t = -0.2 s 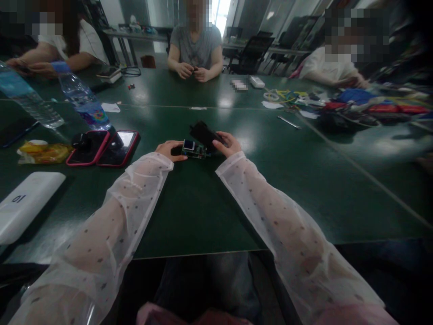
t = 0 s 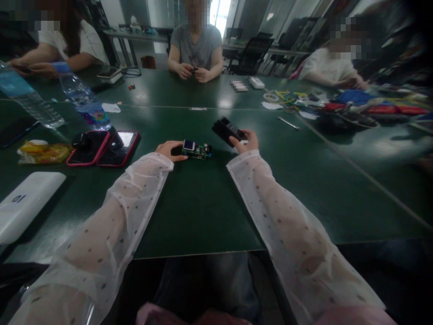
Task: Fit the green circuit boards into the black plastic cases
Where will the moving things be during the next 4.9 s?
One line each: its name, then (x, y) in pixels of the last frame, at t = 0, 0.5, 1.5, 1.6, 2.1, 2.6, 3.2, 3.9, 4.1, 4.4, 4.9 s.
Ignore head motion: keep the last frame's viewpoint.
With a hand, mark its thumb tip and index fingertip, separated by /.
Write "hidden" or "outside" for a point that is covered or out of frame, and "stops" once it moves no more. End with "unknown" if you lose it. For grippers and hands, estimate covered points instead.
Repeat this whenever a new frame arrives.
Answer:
black plastic case: (229, 133) (232, 137) (213, 135) (207, 139) (202, 145) (200, 151) (199, 154) (200, 155) (200, 155) (200, 152) (199, 148)
left hand: (186, 158)/(186, 145) (187, 158)/(186, 145) (187, 157)/(186, 144) (187, 158)/(186, 145) (188, 158)/(183, 144) (186, 146)/(187, 142) (188, 154)/(189, 144) (187, 152)/(186, 143) (187, 152)/(186, 142) (182, 141)/(186, 142) (179, 152)/(185, 144)
right hand: (229, 137)/(238, 131) (230, 142)/(241, 134) (217, 144)/(224, 130) (210, 147)/(216, 133) (205, 155)/(207, 139) (202, 161)/(203, 145) (200, 156)/(202, 147) (201, 158)/(203, 149) (201, 158)/(203, 149) (201, 153)/(204, 148) (200, 157)/(205, 146)

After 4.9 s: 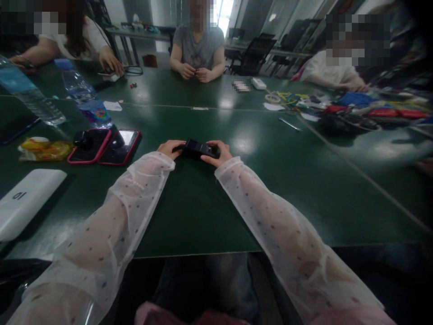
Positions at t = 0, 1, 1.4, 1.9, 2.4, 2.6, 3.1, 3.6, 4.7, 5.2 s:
black plastic case: (201, 149) (226, 141) (225, 141) (225, 141) (222, 136) (210, 137) (201, 149) (200, 152) stops
left hand: (180, 152)/(187, 144) (186, 144)/(187, 144) (187, 158)/(187, 144) (188, 158)/(186, 145) (187, 158)/(187, 145) (187, 158)/(187, 145) (188, 160)/(185, 144) (189, 151)/(185, 145) (189, 160)/(190, 145) (189, 160)/(190, 145)
right hand: (201, 158)/(206, 146) (221, 148)/(233, 139) (228, 140)/(235, 136) (224, 145)/(232, 139) (221, 144)/(229, 134) (211, 147)/(218, 134) (203, 159)/(203, 143) (202, 159)/(201, 146) (202, 158)/(203, 148) (202, 159)/(203, 149)

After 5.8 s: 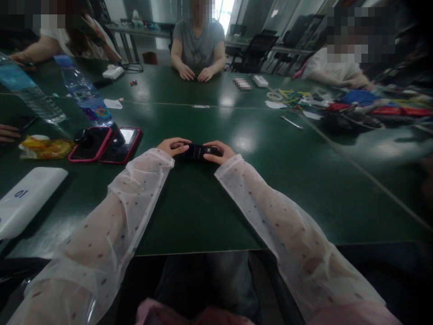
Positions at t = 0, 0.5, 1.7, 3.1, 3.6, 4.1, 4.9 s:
black plastic case: (201, 152) (201, 151) (226, 129) (227, 138) (227, 138) (227, 134) (203, 145)
left hand: (190, 147)/(190, 143) (189, 142)/(190, 141) (188, 156)/(188, 142) (188, 153)/(189, 143) (187, 153)/(187, 145) (187, 152)/(187, 146) (188, 142)/(187, 136)
right hand: (203, 157)/(204, 147) (204, 155)/(205, 147) (225, 137)/(234, 129) (226, 144)/(235, 136) (226, 146)/(236, 136) (226, 143)/(236, 134) (206, 157)/(210, 143)

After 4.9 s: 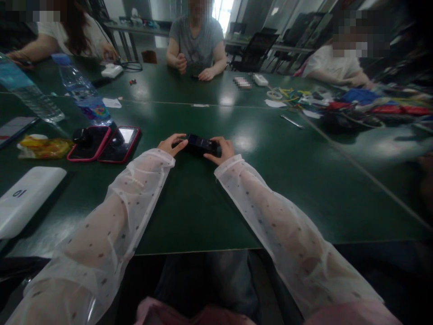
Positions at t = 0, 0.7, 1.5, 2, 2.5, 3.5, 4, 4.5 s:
black plastic case: (202, 144) (200, 151) (201, 151) (202, 144) (205, 138) (224, 137) stops
right hand: (205, 157)/(209, 142) (203, 155)/(207, 144) (203, 153)/(208, 145) (205, 144)/(209, 143) (205, 147)/(212, 135) (222, 146)/(234, 135) stops

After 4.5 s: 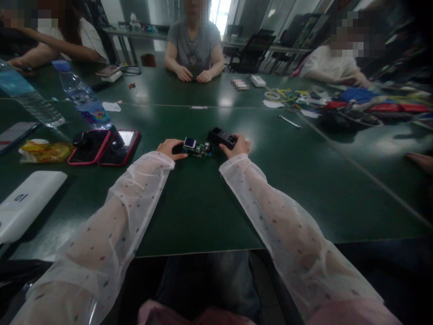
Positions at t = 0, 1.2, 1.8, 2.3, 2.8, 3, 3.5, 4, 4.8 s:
black plastic case: (222, 139) (224, 136) (200, 145) (198, 154) (198, 154) (197, 153) (197, 145) (207, 136) (223, 138)
left hand: (186, 156)/(184, 143) (185, 155)/(185, 144) (186, 157)/(184, 144) (187, 146)/(188, 143) (187, 147)/(188, 142) (186, 144)/(187, 141) (187, 153)/(183, 139) (186, 156)/(185, 141) (186, 156)/(185, 144)
right hand: (221, 147)/(231, 136) (222, 143)/(232, 134) (202, 154)/(205, 141) (198, 163)/(203, 147) (199, 155)/(203, 147) (199, 154)/(204, 147) (202, 146)/(205, 145) (208, 146)/(214, 132) (220, 146)/(232, 133)

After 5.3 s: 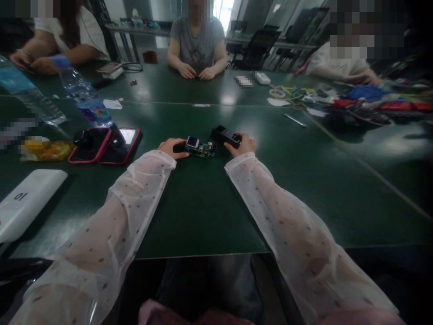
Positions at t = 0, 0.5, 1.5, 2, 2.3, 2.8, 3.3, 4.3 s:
black plastic case: (226, 138) (226, 138) (226, 138) (206, 139) (203, 143) (202, 150) stops
right hand: (225, 145)/(234, 134) (225, 144)/(236, 134) (226, 146)/(236, 135) (208, 151)/(214, 136) (206, 154)/(211, 138) (204, 162)/(206, 145) (205, 153)/(206, 144) (204, 154)/(206, 146)

